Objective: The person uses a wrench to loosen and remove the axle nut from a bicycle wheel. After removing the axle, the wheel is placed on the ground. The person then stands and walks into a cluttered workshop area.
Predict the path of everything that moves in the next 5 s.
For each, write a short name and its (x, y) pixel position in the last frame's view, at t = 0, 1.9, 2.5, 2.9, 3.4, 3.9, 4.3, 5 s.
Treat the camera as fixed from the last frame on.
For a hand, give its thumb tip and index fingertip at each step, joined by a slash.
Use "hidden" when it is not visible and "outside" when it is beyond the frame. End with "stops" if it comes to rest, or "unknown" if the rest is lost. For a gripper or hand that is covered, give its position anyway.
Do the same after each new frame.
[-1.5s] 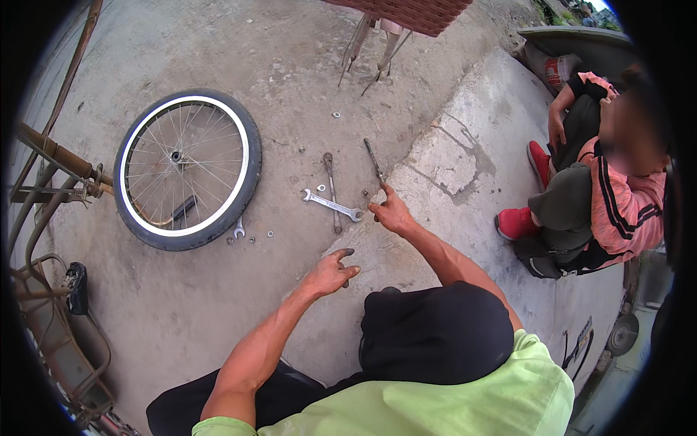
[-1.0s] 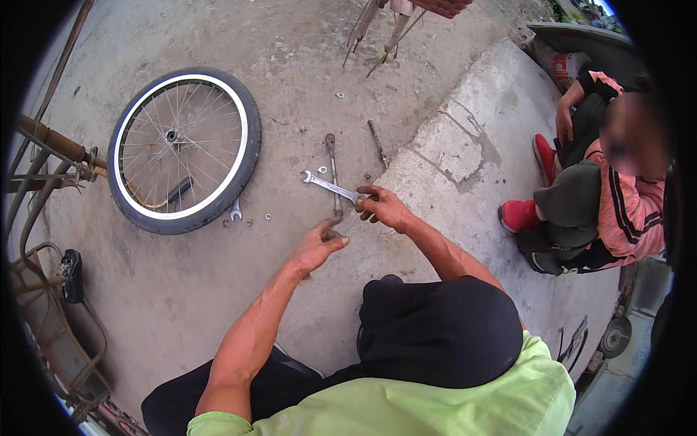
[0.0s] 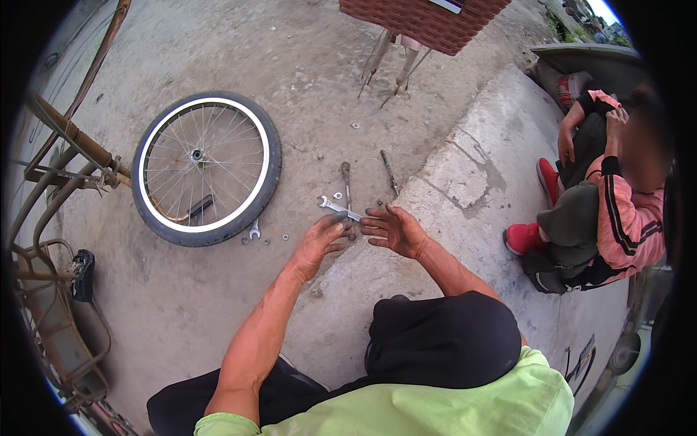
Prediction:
left hand: (340, 226)/(345, 216) (321, 217)/(312, 209) (356, 261)/(346, 262) (372, 248)/(358, 207) (356, 247)/(351, 237) (358, 264)/(349, 251) (359, 265)/(351, 252) (190, 202)/(184, 198)
right hand: (389, 205)/(366, 212) (388, 185)/(375, 184) (356, 248)/(349, 253) (355, 251)/(352, 255) (342, 295)/(335, 281) (334, 298)/(332, 286) (334, 297)/(333, 286) (345, 296)/(345, 288)

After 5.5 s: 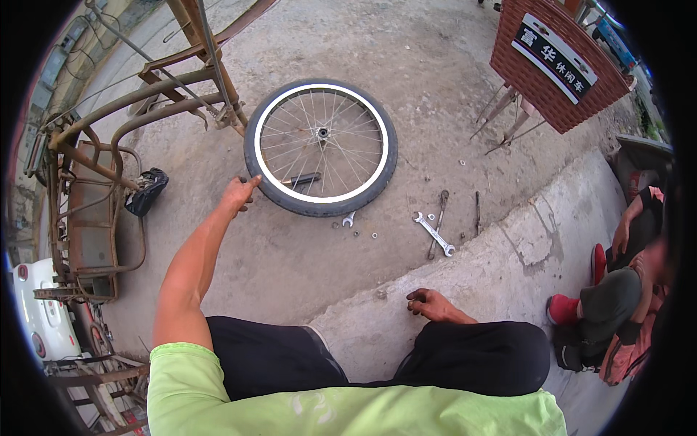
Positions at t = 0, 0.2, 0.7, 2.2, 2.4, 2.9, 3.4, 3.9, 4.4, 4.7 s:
bicycle wheel with white rim and black tire: (321, 147) (321, 145) (328, 147) (356, 174) (356, 174) hidden hidden hidden hidden hidden
left hand: (261, 177)/(246, 183) (264, 169)/(254, 177) (269, 160)/(271, 168) (258, 298)/(249, 280) (454, 401)/(417, 346) (591, 416)/(580, 389) unknown
right hand: (411, 306)/(408, 300) (413, 302)/(411, 297) (419, 287)/(416, 284) unknown

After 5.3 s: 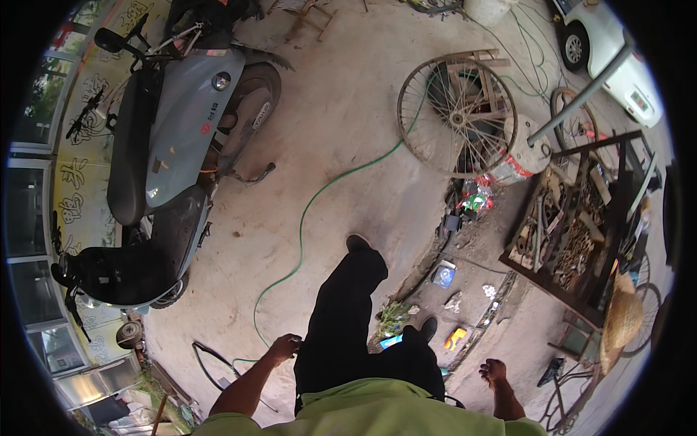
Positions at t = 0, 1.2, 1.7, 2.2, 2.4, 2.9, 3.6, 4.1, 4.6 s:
left hand: (300, 343)/(300, 341) (245, 159)/(246, 166) outside outside outside outside outside outside outside
right hand: (486, 362)/(489, 364) (436, 5)/(434, 12) outside outside outside outside outside outside outside

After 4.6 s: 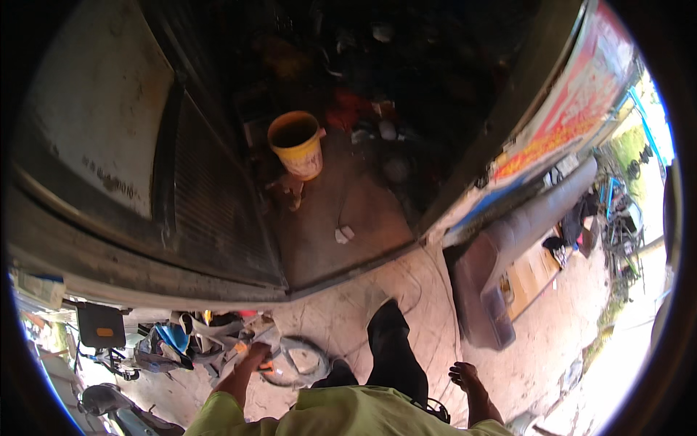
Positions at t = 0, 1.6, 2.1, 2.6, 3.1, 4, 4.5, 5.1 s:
left hand: (270, 344)/(271, 348) (292, 114)/(293, 117) (328, 72)/(329, 76) (296, 99)/(297, 104) (298, 121)/(297, 125) (263, 109)/(263, 112) (270, 97)/(269, 101) (276, 89)/(276, 91)
right hand: (458, 362)/(455, 362) outside unknown

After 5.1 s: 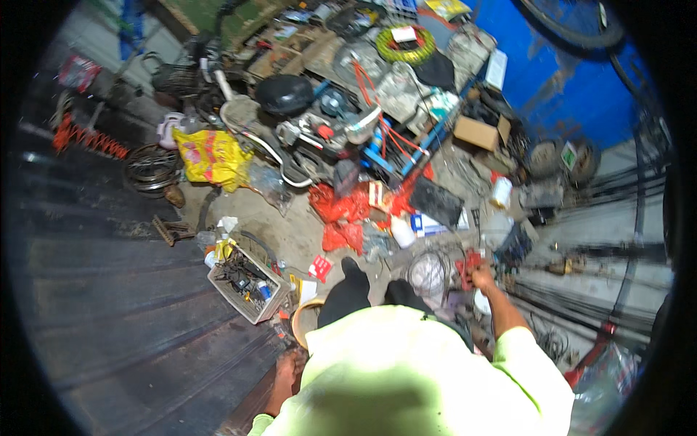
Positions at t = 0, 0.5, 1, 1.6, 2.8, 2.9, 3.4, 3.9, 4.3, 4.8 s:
silver controller box with wires: (300, 26) (300, 26) (300, 26) (300, 26) (300, 26) (300, 26) (300, 26) (300, 26) (300, 26) (315, 27)
left hand: (296, 351)/(297, 351) (259, 312)/(262, 313) (256, 303)/(259, 306) (258, 306)/(262, 308) (340, 142)/(338, 143) (339, 128)/(338, 128) (338, 109)/(336, 111) (345, 68)/(345, 71) (337, 35)/(336, 35) (322, 19)/(313, 16)
right hand: (467, 269)/(466, 273) (454, 288)/(453, 291) (453, 296)/(450, 299) (454, 277)/(453, 278) (526, 200)/(524, 207) (529, 189)/(528, 195) (513, 117)/(510, 122) (427, 38)/(426, 38) (409, 27)/(409, 26) (411, 36)/(413, 35)

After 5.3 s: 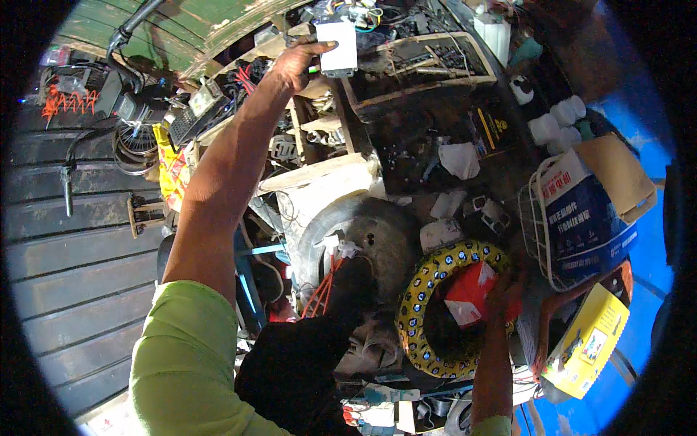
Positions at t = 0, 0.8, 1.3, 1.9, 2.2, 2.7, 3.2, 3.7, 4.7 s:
silver controller box with wires: (338, 48) (312, 68) (320, 67) stops
small dark metal part: hidden hidden hidden (418, 51) (394, 67) (377, 128) hidden hidden hidden
left hand: (335, 46)/(332, 42) (297, 71)/(291, 64) (430, 74)/(433, 59) (405, 71)/(420, 62) (390, 91)/(392, 81) (376, 141)/(374, 130) (424, 67)/(415, 68) (437, 62)/(410, 60) (427, 58)/(424, 57)
right hand: (511, 267)/(518, 257) (507, 274)/(523, 270) (505, 274)/(520, 267) (505, 272)/(516, 268) (503, 273)/(518, 273) (506, 268)/(517, 263) (507, 277)/(520, 276) (503, 273)/(518, 268) (501, 276)/(518, 274)

